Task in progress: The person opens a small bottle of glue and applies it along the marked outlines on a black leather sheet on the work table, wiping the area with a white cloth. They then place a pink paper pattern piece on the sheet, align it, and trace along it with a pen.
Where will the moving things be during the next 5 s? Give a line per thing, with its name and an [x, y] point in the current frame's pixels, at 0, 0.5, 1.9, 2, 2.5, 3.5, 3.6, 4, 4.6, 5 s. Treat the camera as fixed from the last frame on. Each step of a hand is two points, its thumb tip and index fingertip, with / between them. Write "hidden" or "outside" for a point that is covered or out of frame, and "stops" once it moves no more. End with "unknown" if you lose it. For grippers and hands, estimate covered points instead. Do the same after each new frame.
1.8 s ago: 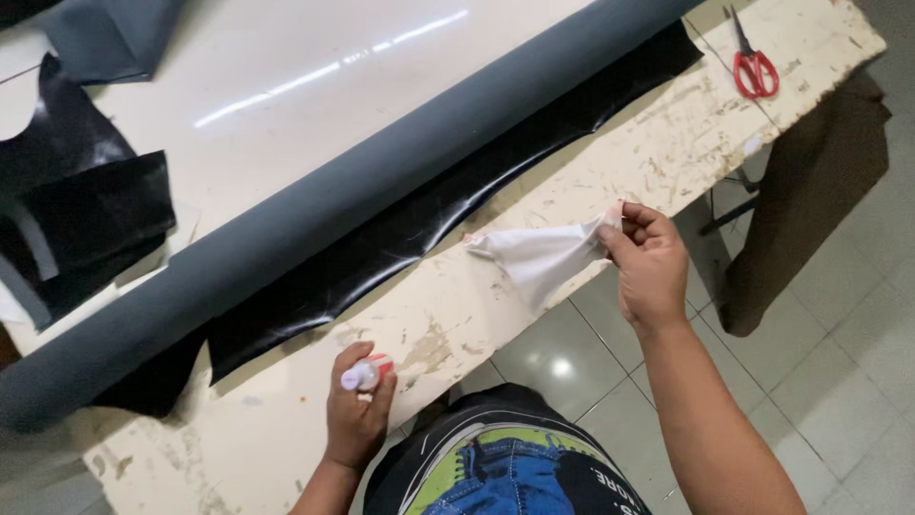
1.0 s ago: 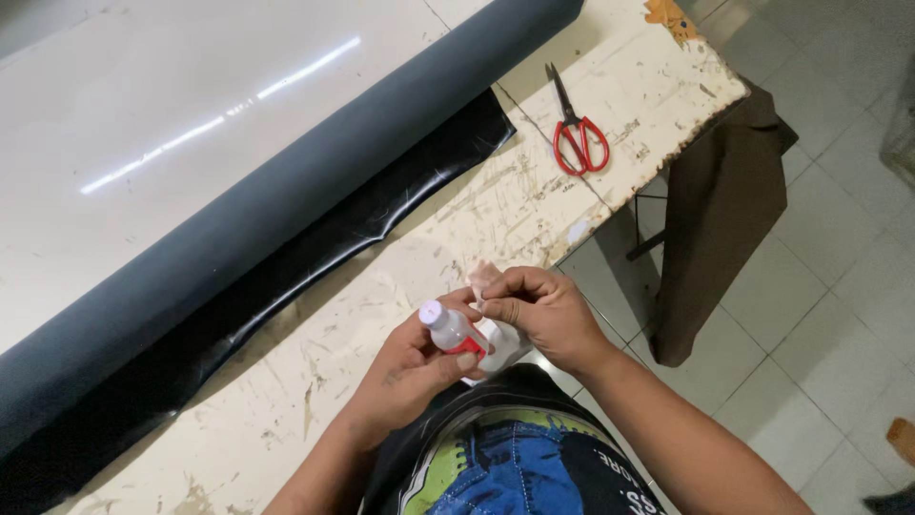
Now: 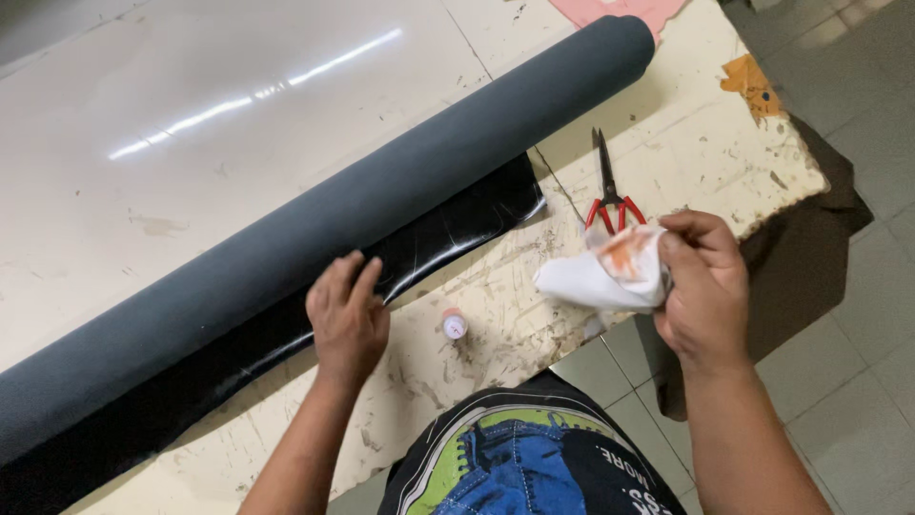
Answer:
small glue bottle with red label: [455, 325] [455, 325] [455, 325] [455, 325] [455, 325] [490, 290] [493, 290] [500, 282] [489, 260] [452, 196]
white cloth: [608, 272] [554, 298] [534, 280] [536, 280] [571, 319] [528, 338] [528, 342] [518, 337] [555, 315] [581, 220]
roll of black leather with grey backing: [336, 246] [348, 186] [326, 185] stops
left hand: [378, 305]/[376, 264] [330, 181]/[287, 115] [515, 260]/[511, 256] [512, 256]/[508, 253] [463, 355]/[458, 297] [484, 312]/[493, 270] [484, 311]/[495, 271] [485, 306]/[501, 266] [488, 288]/[484, 249] [472, 219]/[451, 172]
right hand: [658, 234]/[656, 217] [513, 240]/[509, 206] [548, 292]/[552, 283] [550, 298]/[559, 294] [564, 289]/[567, 287] [527, 312]/[519, 291] [523, 310]/[514, 292] [520, 301]/[507, 287] [537, 267]/[529, 258] [526, 115]/[524, 107]

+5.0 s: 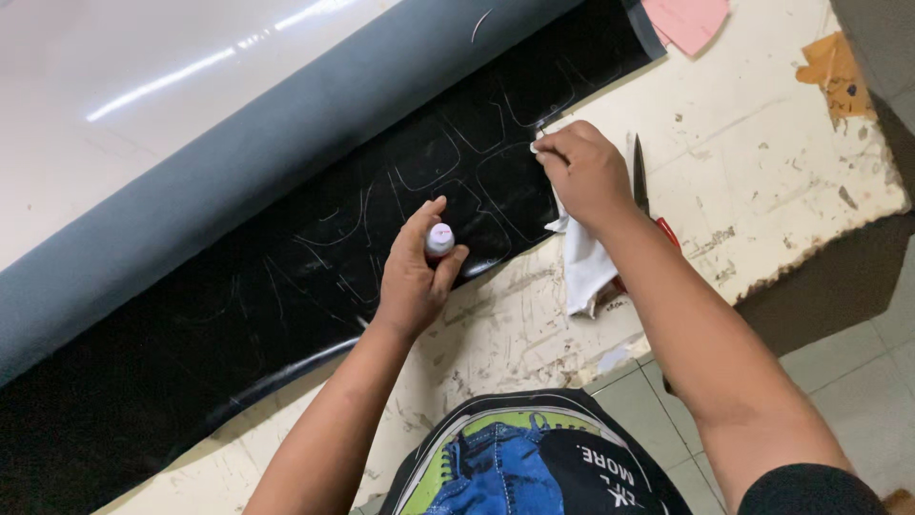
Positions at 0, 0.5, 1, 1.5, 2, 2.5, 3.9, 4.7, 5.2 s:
white cloth: [583, 266] [593, 257] [602, 286] [601, 294] [596, 300] [625, 258] [586, 286] [574, 272] [567, 268]
left hand: [465, 252]/[443, 203] [468, 258]/[442, 221] [467, 258]/[445, 214] [467, 257]/[447, 217] stops
right hand: [529, 141]/[527, 131] [550, 153]/[548, 145] [570, 226]/[563, 219] [581, 246]/[569, 236] [577, 231]/[567, 219] [541, 250]/[530, 236] [524, 225]/[514, 213] [515, 212]/[502, 200] [505, 197]/[494, 187]

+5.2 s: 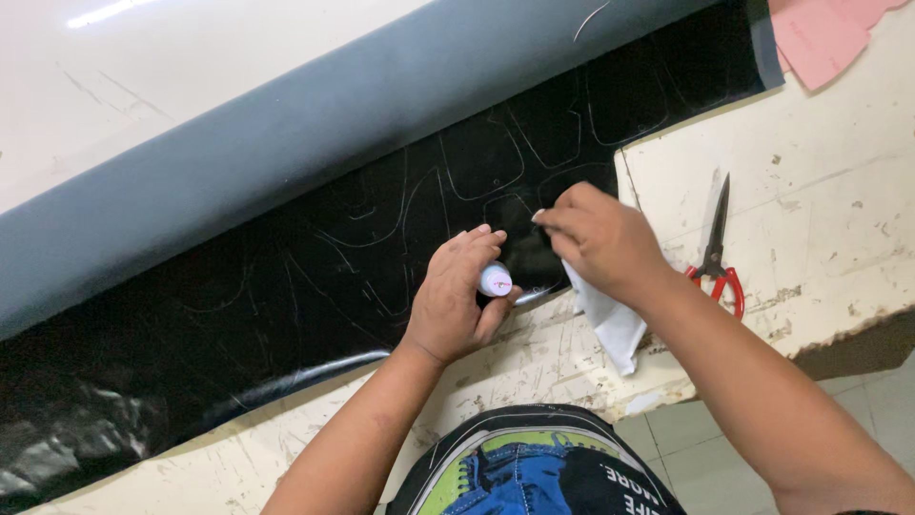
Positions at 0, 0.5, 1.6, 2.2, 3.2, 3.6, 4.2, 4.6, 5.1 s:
small glue bottle with red label: [493, 280] [490, 274] [508, 278] [461, 249] [456, 260] stops
white cloth: [612, 318] [608, 277] [534, 312] [597, 267] [592, 309] [589, 284] [589, 295] [582, 318] [580, 315]
left hand: [514, 292]/[498, 245] [514, 292]/[499, 241] [499, 290]/[522, 261] [475, 263]/[458, 225] [472, 271]/[454, 231] stops
right hand: [554, 225]/[544, 212] [606, 182]/[600, 169] [535, 292]/[527, 270] [597, 179]/[598, 161] [559, 200]/[556, 178] [575, 190]/[572, 169] [582, 191]/[577, 171] [550, 207]/[543, 184] [546, 209]/[533, 185]

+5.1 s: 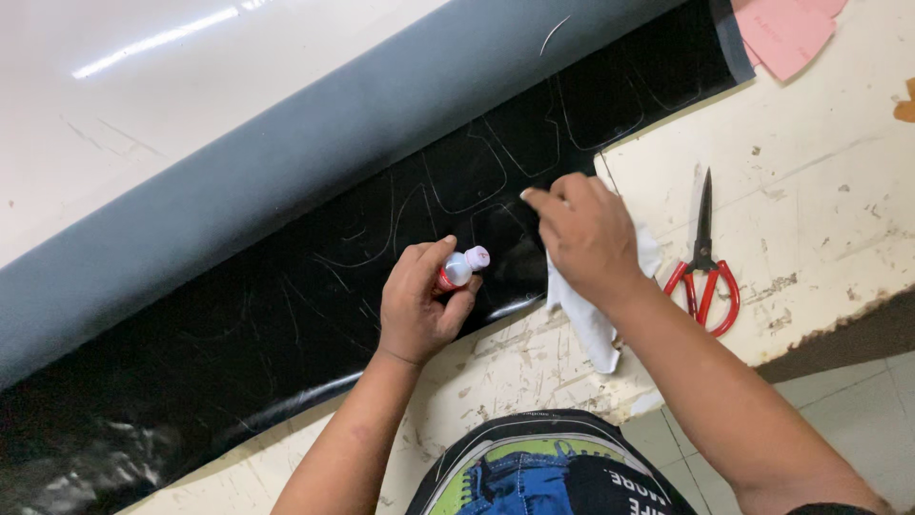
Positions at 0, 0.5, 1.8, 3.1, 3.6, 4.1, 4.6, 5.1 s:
small glue bottle with red label: [459, 269] [459, 270] [457, 271] [476, 287] [455, 312] [471, 331] stops
white cloth: [590, 312] [583, 307] [589, 314] [537, 348] [652, 294] [657, 161] [664, 185] [643, 165]
left hand: [474, 280]/[453, 239] [473, 279]/[452, 238] [474, 281]/[453, 240] [470, 304]/[495, 271] [479, 326]/[446, 288] [483, 334]/[449, 316] [477, 329]/[442, 315] [487, 327]/[443, 312]
right hand: [547, 210]/[533, 187] [550, 211]/[532, 188] [547, 218]/[529, 192] [522, 296]/[508, 276] [619, 198]/[607, 184] [547, 204]/[524, 201] [541, 204]/[518, 199] [569, 236]/[541, 243]

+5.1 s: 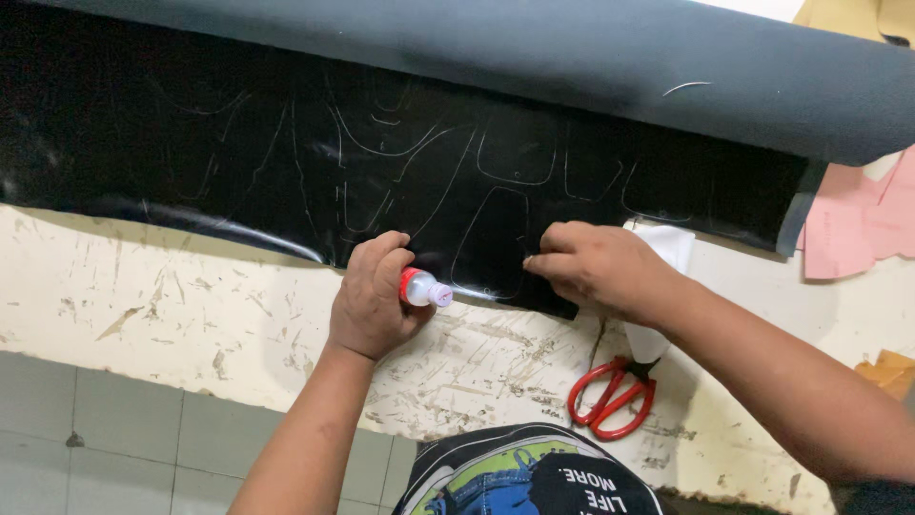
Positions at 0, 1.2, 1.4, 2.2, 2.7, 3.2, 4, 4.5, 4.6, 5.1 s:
small glue bottle with red label: [423, 289] [427, 288] [427, 288] [428, 288] [429, 287] [429, 287] [429, 285] [427, 283] [426, 283] [448, 302]
white cloth: [661, 260] [663, 261] [658, 258] [661, 267] [641, 311] [659, 266] [642, 275] [663, 262] [651, 312] [629, 321]
left hand: [432, 296]/[409, 252] [435, 293]/[412, 254] [436, 288]/[413, 252] [435, 290]/[413, 252] [438, 289]/[415, 252] [437, 291]/[414, 252] [436, 288]/[414, 252] [433, 288]/[411, 249] [434, 290]/[413, 249] [468, 322]/[435, 278]
right hand: [558, 274]/[532, 261] [564, 272]/[537, 255] [567, 297]/[534, 281] [567, 306]/[537, 297] [562, 223]/[553, 205] [565, 271]/[533, 258] [559, 330]/[522, 316] [564, 276]/[540, 252] [567, 238]/[553, 215] [553, 374]/[538, 356]

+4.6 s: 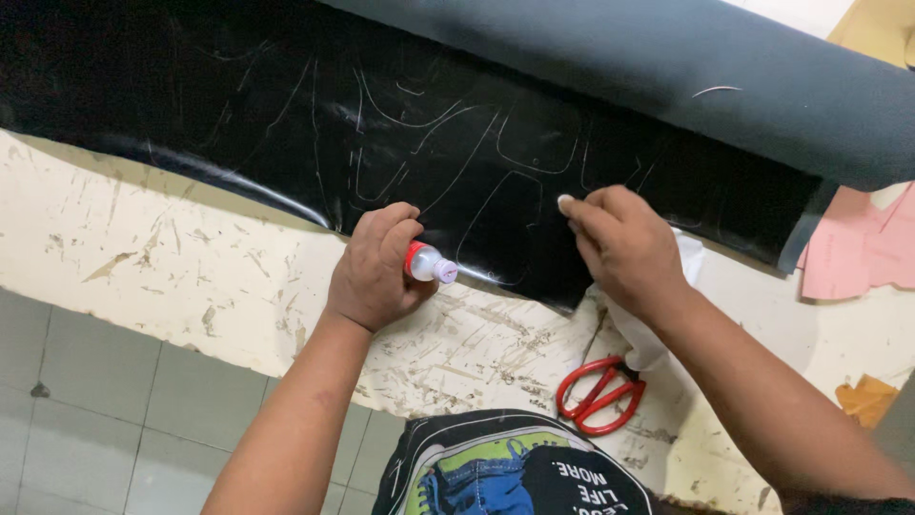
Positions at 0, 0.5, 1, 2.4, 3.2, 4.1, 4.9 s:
small glue bottle with red label: [427, 263] [448, 283] [478, 339] [431, 295] [432, 297] [433, 296] [444, 302]
white cloth: [650, 315] [627, 322] [615, 336] [589, 285] hidden hidden hidden
left hand: [434, 271]/[419, 227] [466, 306]/[438, 258] [484, 360]/[472, 318] [456, 310]/[421, 270] [457, 309]/[422, 269] [460, 312]/[421, 269] [468, 318]/[431, 272]
right hand: [574, 233]/[564, 208] [546, 367]/[533, 348] [533, 345]/[511, 321] [549, 240]/[536, 224] [552, 294]/[526, 277] [521, 298]/[500, 281] [531, 298]/[509, 282]

